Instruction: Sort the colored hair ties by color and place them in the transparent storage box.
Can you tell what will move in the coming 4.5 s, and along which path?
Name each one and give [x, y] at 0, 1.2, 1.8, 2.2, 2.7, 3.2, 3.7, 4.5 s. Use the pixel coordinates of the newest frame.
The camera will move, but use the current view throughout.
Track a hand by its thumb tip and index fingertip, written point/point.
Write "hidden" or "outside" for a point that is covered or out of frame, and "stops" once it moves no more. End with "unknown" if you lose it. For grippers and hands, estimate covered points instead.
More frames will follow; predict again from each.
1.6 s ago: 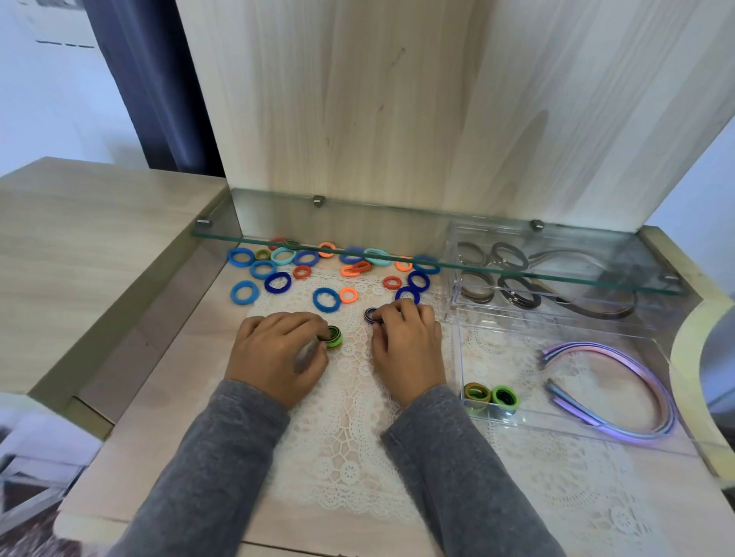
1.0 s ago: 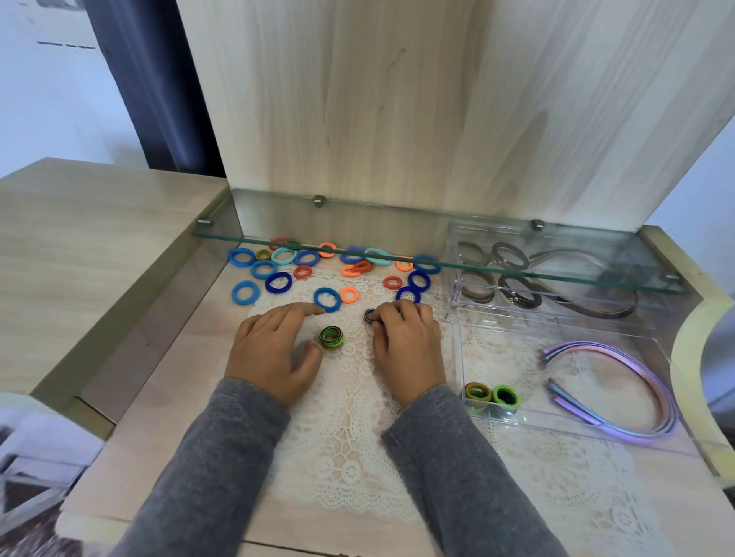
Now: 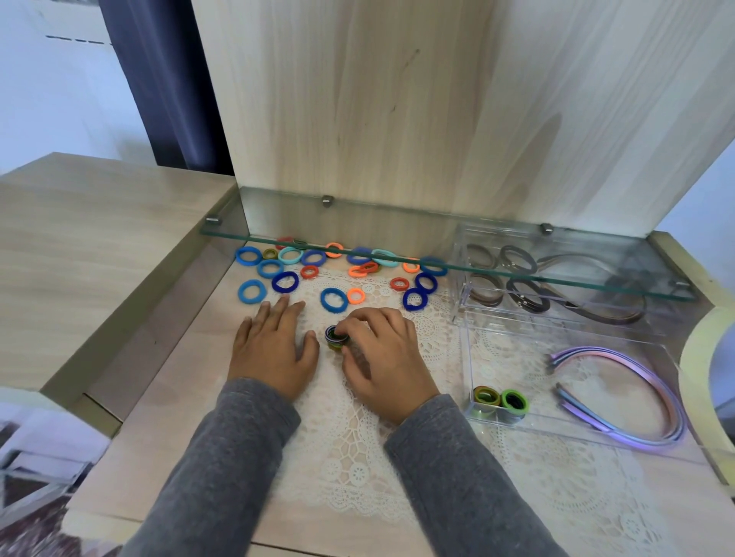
green hair tie stack: [335, 343] [360, 364] [370, 371] [396, 366] [515, 365] [535, 394] [537, 405] [541, 419]
dark gray hair tie: [335, 334] [360, 357] [373, 364] [400, 356] [520, 354] [538, 385] [538, 396] [542, 410]
left hand: [309, 327]/[298, 293] [314, 339]/[322, 309] [341, 380]/[373, 346] [364, 372]/[399, 335] [476, 365]/[517, 333] [510, 371]/[536, 351] [519, 392]/[535, 364] [529, 418]/[536, 399]
right hand: [349, 349]/[340, 330] [365, 364]/[358, 346] [370, 368]/[365, 354] [396, 357]/[389, 345] [513, 365]/[508, 353] [530, 392]/[521, 380] [570, 394]/[520, 389] [573, 399]/[526, 404]

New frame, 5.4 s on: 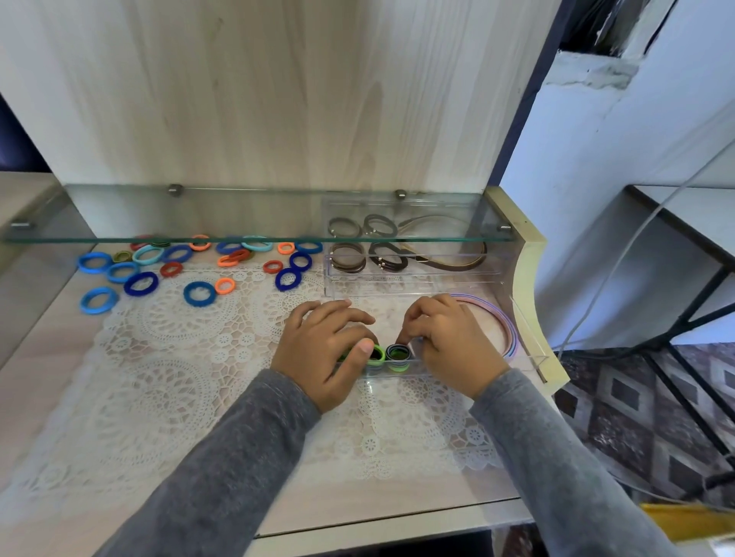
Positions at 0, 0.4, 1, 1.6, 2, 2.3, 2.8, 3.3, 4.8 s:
small red hair tie: [171, 269] [171, 269] [171, 269] [171, 269] [175, 271] [178, 293] [216, 335] stops
small orange hair tie: [225, 285] [225, 285] [225, 285] [225, 285] [232, 289] [240, 302] [245, 303] [231, 305] [216, 334]
left hand: [364, 330]/[375, 344] [360, 328]/[373, 337] [247, 304]/[250, 286] [175, 293]/[162, 271] [167, 283]/[161, 276] [165, 305]/[158, 299] [201, 342]/[210, 339] [186, 332]/[193, 322] [129, 263]/[118, 260]
right hand: [418, 338]/[396, 345] [416, 333]/[392, 339] [305, 310]/[285, 284] [234, 309]/[231, 268] [235, 311]/[231, 286] [237, 303]/[242, 297] [240, 303]/[247, 298] [237, 313]/[231, 308] [261, 293]/[266, 279]

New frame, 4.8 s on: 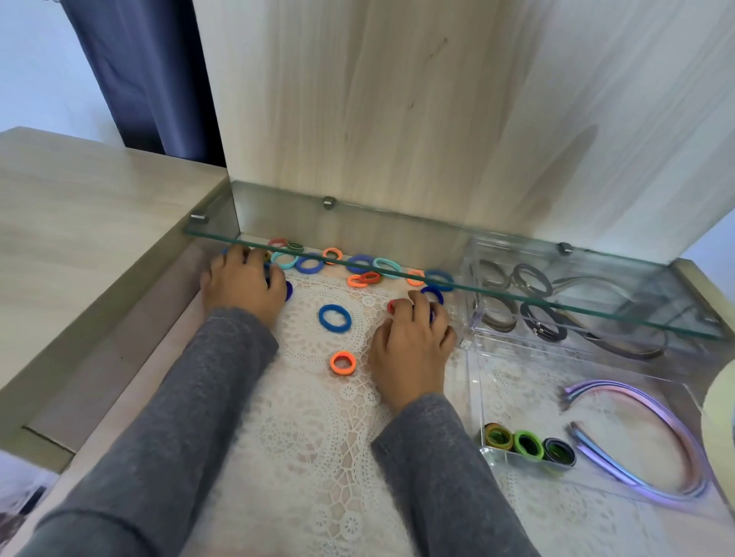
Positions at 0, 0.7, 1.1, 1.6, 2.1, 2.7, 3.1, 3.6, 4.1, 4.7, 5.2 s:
small red hair tie: [342, 366] [342, 366] [342, 366] [342, 366] [342, 366] [342, 366] [342, 366] [339, 368] [356, 393] [397, 392] [492, 399]
small orange hair tie: [342, 362] [342, 362] [342, 362] [342, 362] [342, 362] [342, 362] [342, 362] [339, 364] [355, 387] [396, 385] [489, 391]
small olive hair tie: hidden [277, 265] [298, 278] [345, 353] [349, 362] [341, 362] [341, 362] [341, 363] [359, 390] [404, 391] [503, 396]
small red hair tie: [393, 307] [376, 317] [375, 316] [375, 328] [373, 337] [344, 352] [342, 356] [342, 356] [359, 382] [403, 382] [501, 388]
left hand: [269, 266]/[258, 259] [277, 273]/[269, 270] [292, 290]/[290, 288] [336, 371]/[337, 358] [338, 381]/[341, 368] [301, 350]/[316, 320] [299, 353]/[315, 321] [298, 356]/[320, 329] [324, 375]/[349, 353] [372, 393]/[405, 368] [472, 394]/[505, 373]
right hand: [389, 326]/[394, 311] [384, 328]/[384, 321] [383, 322]/[384, 320] [382, 336]/[384, 333] [380, 349]/[382, 345] [354, 361]/[354, 355] [339, 379]/[343, 367] [341, 376]/[339, 357] [351, 386]/[352, 373] [396, 387]/[390, 375] [490, 398]/[490, 386]

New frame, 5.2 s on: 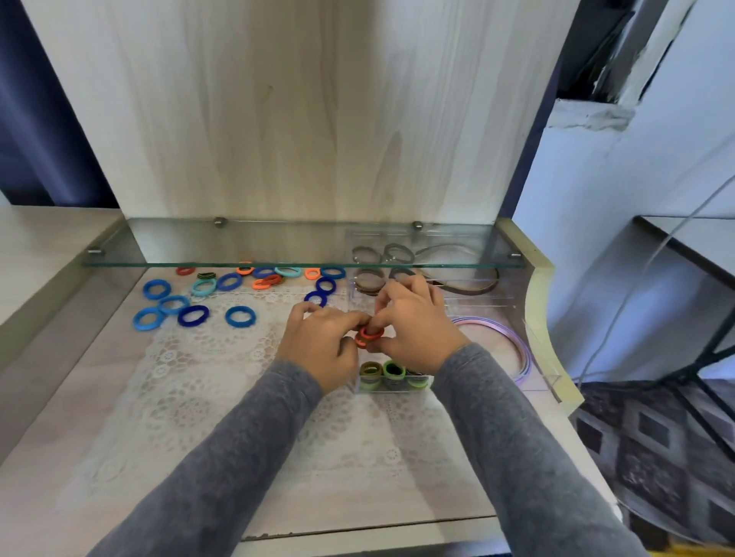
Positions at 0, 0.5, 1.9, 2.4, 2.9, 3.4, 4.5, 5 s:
small red hair tie: [365, 343] [368, 351] [370, 358] stops
small red hair tie: [369, 333] [370, 340] [370, 353] stops
left hand: [343, 340]/[371, 322] [336, 353]/[363, 316] [336, 367]/[368, 354] [354, 361]/[371, 334] [374, 358]/[371, 344] [352, 339]/[358, 332] [238, 321]/[228, 297] [250, 295]/[252, 279]
right hand: [357, 340]/[359, 333] [364, 345]/[359, 336] [397, 336]/[363, 351] [397, 334]/[375, 344] [387, 335]/[370, 340] [384, 335]/[367, 339] [271, 321]/[275, 294] [283, 294]/[280, 271]

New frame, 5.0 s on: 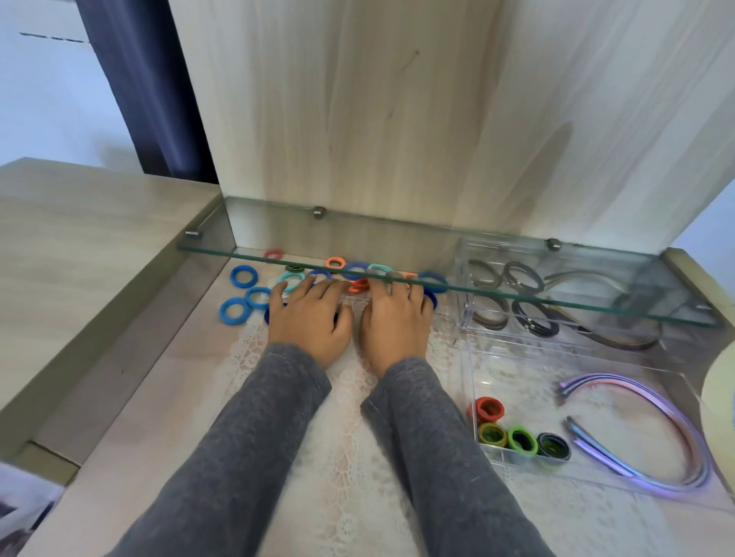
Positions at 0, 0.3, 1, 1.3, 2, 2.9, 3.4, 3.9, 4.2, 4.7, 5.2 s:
small orange hair tie: [354, 288] [351, 290] [308, 311] [323, 325] [330, 341] [339, 354] stops
small red hair tie: [362, 284] [364, 286] [358, 315] [361, 325] [331, 335] [350, 329] [334, 347] [339, 350] stops
small dark green hair tie: [295, 268] [295, 268] [295, 268] [295, 268] [295, 268] [295, 268] [295, 268] [295, 268] [295, 268] [291, 271] [309, 293]
small olive hair tie: hidden hidden [368, 283] [368, 283] [368, 283] [368, 283] [368, 283] [368, 283] [368, 285] [364, 293] [359, 310]
left hand: [344, 302]/[344, 280] [341, 300]/[343, 291] [296, 322]/[302, 314] [314, 332]/[317, 332] [296, 341]/[306, 325] [320, 357]/[336, 357] [289, 344]/[304, 328] [292, 304]/[285, 287] [288, 276]/[283, 261] [290, 272]/[291, 269] [307, 301]/[307, 295]
right hand: [377, 304]/[375, 275] [380, 298]/[374, 279] [368, 327]/[371, 320] [367, 328]/[370, 323] [336, 341]/[339, 338] [355, 336]/[355, 332] [338, 351]/[339, 350] [369, 311]/[374, 292] [370, 300]/[376, 289] [362, 296]/[370, 295] [365, 316]/[368, 316]

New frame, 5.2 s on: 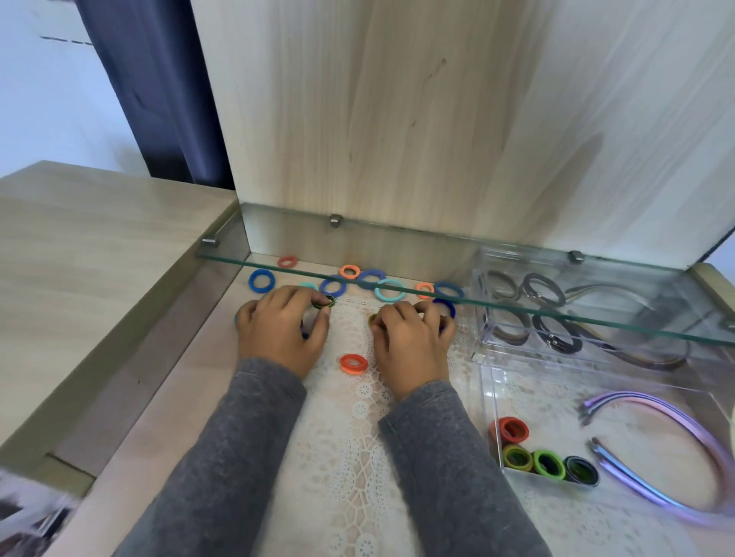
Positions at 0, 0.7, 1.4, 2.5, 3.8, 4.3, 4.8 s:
small orange hair tie: [354, 366] [354, 366] [354, 366] [352, 368] [524, 405] [534, 429] [532, 436]
small red hair tie: [354, 362] [354, 362] [354, 362] [352, 364] [523, 397] [534, 421] [532, 430]
small dark green hair tie: [325, 302] [357, 357] [358, 359] [353, 362] [539, 398] [547, 418] [543, 429]
small olive hair tie: [374, 320] [386, 357] [384, 350] [356, 359] [545, 395] [554, 414] [549, 427]
left hand: [323, 311]/[322, 305] [360, 366]/[357, 359] [349, 354]/[349, 340] [327, 370]/[350, 345] [495, 403]/[541, 367] [502, 386]/[534, 363] [507, 400]/[536, 387]
right hand: [381, 326]/[384, 326] [389, 365]/[390, 362] [388, 357]/[387, 352] [356, 373]/[351, 361] [531, 398]/[527, 387] [543, 420]/[531, 403] [573, 426]/[526, 410]

